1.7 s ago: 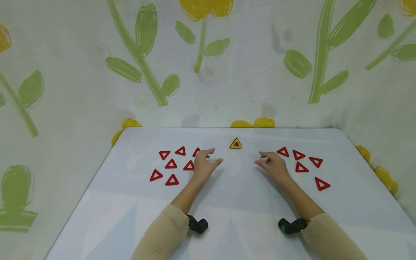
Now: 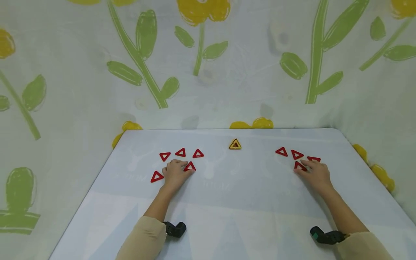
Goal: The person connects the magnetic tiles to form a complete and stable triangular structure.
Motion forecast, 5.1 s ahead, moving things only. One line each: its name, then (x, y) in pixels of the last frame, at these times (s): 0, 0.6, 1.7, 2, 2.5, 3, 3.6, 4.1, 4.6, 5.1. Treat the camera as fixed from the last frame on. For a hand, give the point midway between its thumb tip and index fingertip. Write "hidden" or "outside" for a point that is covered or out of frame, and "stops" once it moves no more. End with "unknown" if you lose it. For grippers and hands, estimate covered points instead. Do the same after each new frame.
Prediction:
red triangular magnetic tile: (190, 168) (191, 169) (198, 173) (201, 174) (206, 175) (212, 178) (216, 179) (219, 179) (223, 180) (228, 182)
red triangular magnetic tile: (300, 167) (298, 167) (287, 173) (283, 174) (278, 177) (272, 178) (267, 180) (262, 181) (257, 182) (252, 182)
left hand: (189, 167) (190, 169) (197, 172) (200, 172) (205, 175) (211, 178) (215, 179) (218, 179) (223, 180) (227, 181)
right hand: (298, 167) (296, 169) (285, 173) (282, 175) (276, 178) (271, 179) (265, 181) (260, 183) (255, 183) (251, 183)

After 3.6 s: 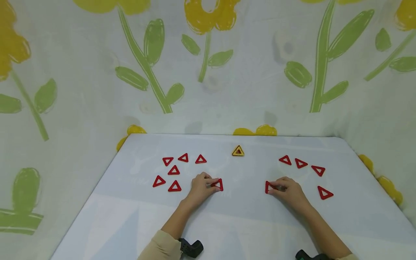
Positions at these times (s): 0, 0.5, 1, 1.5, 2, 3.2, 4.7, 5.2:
red triangular magnetic tile: (218, 185) (222, 185) (226, 186) (230, 188) (234, 189) hidden (237, 189) (237, 189)
red triangular magnetic tile: (270, 188) (265, 189) (259, 189) (255, 189) (251, 189) (246, 189) stops
left hand: (217, 184) (221, 185) (225, 186) (229, 187) (233, 189) unknown
right hand: (268, 189) (263, 190) (258, 190) (253, 190) (249, 190) (245, 191) stops

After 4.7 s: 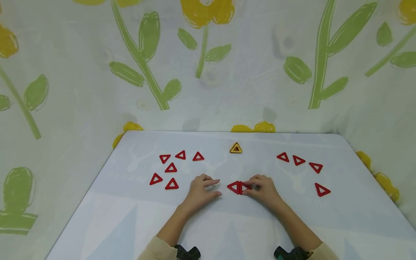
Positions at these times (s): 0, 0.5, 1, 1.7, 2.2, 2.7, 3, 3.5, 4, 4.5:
red triangular magnetic tile: (172, 185) (172, 184) (172, 184) (175, 187) (181, 188) (185, 189) (189, 191) (196, 192) (203, 192) (211, 194)
left hand: (219, 187) (193, 187) (173, 184) (173, 187) (179, 189) (183, 190) (186, 191) (193, 193) (201, 193) (209, 194)

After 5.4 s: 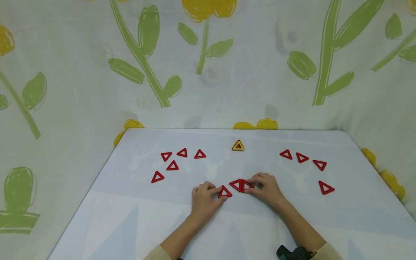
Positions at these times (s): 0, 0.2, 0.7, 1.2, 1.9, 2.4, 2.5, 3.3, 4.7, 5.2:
red triangular magnetic tile: (200, 155) (200, 155) (200, 155) (200, 155) (200, 155) (200, 155) (200, 155) (204, 157) (222, 166) (221, 166)
left hand: (223, 193) (226, 193) (230, 192) (224, 184) (205, 161) (200, 154) (200, 153) (206, 157) (222, 168) (219, 167)

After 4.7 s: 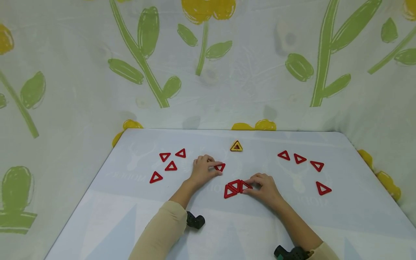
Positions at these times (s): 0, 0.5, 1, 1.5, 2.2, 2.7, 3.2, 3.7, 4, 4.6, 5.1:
red triangular magnetic tile: (245, 187) (245, 187) (245, 186) (245, 186) (245, 187) (245, 186) (245, 182) stops
red triangular magnetic tile: (229, 192) (229, 192) (229, 192) (229, 192) (229, 192) (229, 192) (234, 192) (238, 192) stops
red triangular magnetic tile: (220, 167) (219, 167) (222, 167) (226, 170) (232, 176) (232, 177) stops
left hand: (221, 169) (218, 168) (219, 168) (223, 171) (228, 176) (228, 177) (227, 178) (228, 179) stops

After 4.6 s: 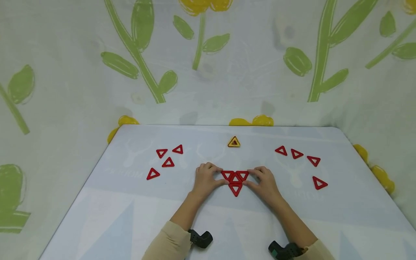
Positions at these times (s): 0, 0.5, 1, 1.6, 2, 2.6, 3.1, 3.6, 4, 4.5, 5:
red triangular magnetic tile: (242, 176) (242, 176) (243, 176) (242, 175) (242, 176) (240, 176) (239, 177) (238, 178) (239, 181) stops
red triangular magnetic tile: (235, 188) (235, 188) (235, 188) (235, 188) (235, 188) (235, 188) (235, 188) (236, 191) (242, 190) (246, 189) (246, 186)
red triangular magnetic tile: (228, 175) (227, 176) (227, 176) (228, 175) (229, 176) (232, 176) (234, 177) (234, 177) (234, 183) stops
left hand: (224, 177) (225, 178) (223, 178) (223, 175) (226, 176) (229, 179) (231, 181) (230, 178) (229, 177) (230, 186) (230, 187)
right hand: (244, 178) (244, 178) (244, 178) (244, 176) (243, 177) (241, 180) (240, 182) (239, 183) (235, 187) (238, 188) (244, 188)

